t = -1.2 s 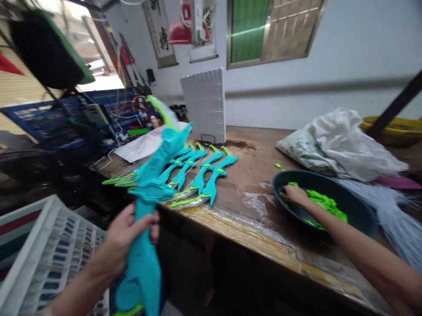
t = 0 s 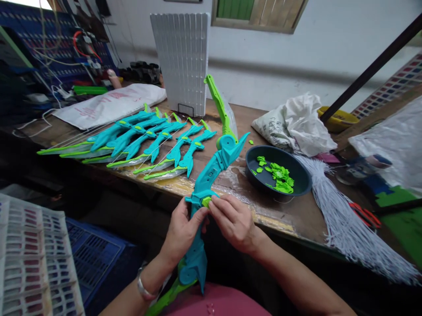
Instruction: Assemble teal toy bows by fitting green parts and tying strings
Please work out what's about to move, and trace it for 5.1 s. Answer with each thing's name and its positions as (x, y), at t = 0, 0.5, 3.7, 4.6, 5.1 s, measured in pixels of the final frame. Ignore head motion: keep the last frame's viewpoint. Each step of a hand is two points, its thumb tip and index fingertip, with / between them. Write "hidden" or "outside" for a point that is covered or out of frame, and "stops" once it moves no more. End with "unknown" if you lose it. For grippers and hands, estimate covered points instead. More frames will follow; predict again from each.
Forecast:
teal toy bow with green tips: (199, 201) (199, 210) (164, 211) (205, 224) (197, 224)
small green plastic cap: (206, 202) (205, 215) (153, 207) hidden hidden
small green plastic cap: hidden hidden (175, 208) (208, 237) (197, 231)
left hand: (209, 206)/(204, 206) (205, 216)/(200, 212) (154, 191)/(173, 192) (208, 225)/(198, 210) unknown
right hand: (213, 215)/(207, 208) (205, 221)/(208, 209) (149, 242)/(177, 215) (206, 257)/(222, 248) (278, 206)/(279, 203)

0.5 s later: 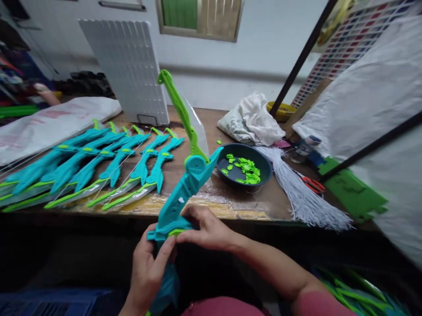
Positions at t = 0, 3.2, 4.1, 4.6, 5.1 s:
teal toy bow with green tips: (168, 230) (113, 251) (180, 242) (171, 244) (163, 245)
small green plastic cap: (175, 233) (96, 252) hidden hidden hidden
small green plastic cap: hidden (123, 244) (184, 254) (172, 252) (160, 250)
left hand: (175, 234)/(171, 230) (95, 230)/(129, 221) (182, 242)/(172, 227) unknown
right hand: (173, 241)/(179, 224) (83, 307)/(131, 250) (184, 279)/(202, 260) (251, 196)/(252, 194) (223, 219)/(223, 218)

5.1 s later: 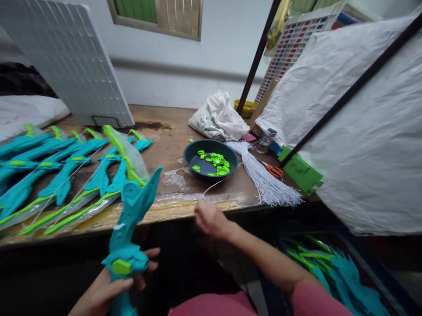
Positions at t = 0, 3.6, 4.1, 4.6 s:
teal toy bow with green tips: (125, 260) (143, 308) (140, 293) (136, 276)
white bow string: (214, 184) (195, 251) (177, 229) (155, 201)
small green plastic cap: (121, 266) (148, 315) (143, 301) (137, 287)
left hand: (132, 275)/(146, 259) (148, 307)/(150, 296) outside outside
right hand: (196, 216)/(196, 215) (194, 186)/(194, 190) unknown

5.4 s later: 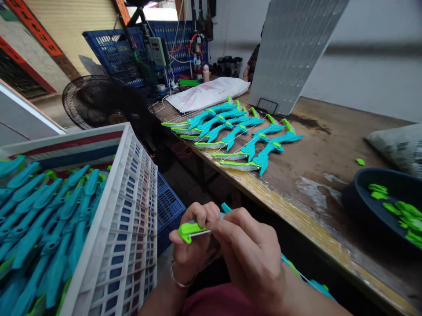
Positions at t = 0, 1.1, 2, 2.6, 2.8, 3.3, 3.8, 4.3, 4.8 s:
teal toy bow with green tips: (285, 263) (285, 263) (283, 257) (255, 288) (254, 283) (260, 269) (261, 265) stops
white bow string: (201, 233) (199, 234) (275, 251) (312, 256) (229, 205) (279, 230) (344, 262) (277, 229) (349, 269)
right hand: (220, 235)/(209, 231) (210, 242)/(203, 238) (203, 241)/(196, 239) (220, 213)/(220, 225) (244, 197)/(241, 209) (233, 207)/(232, 212) (244, 200)/(233, 203) (241, 200)/(233, 205) (232, 200)/(236, 205)

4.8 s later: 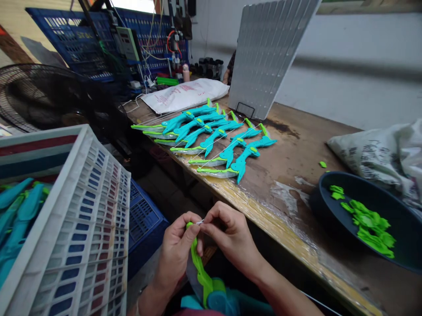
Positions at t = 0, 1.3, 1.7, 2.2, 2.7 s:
teal toy bow with green tips: (229, 302) (229, 307) (223, 310) (226, 310) (234, 312)
white bow string: (316, 301) (312, 304) (308, 299) (301, 298) outside
right hand: (201, 222)/(206, 227) (210, 228)/(205, 232) (210, 228)/(206, 234) (201, 235)/(200, 228) (221, 241)/(222, 254)

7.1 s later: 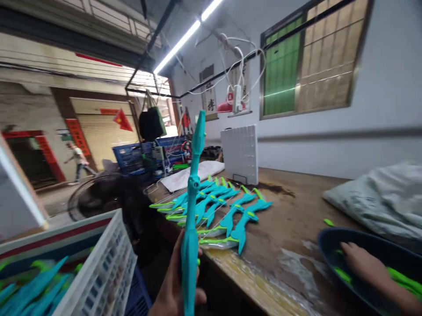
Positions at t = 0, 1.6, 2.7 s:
teal toy bow with green tips: (193, 186) (228, 280) (252, 289)
left hand: (204, 287)/(191, 239) (239, 296)/(242, 305) (256, 296)/(258, 304)

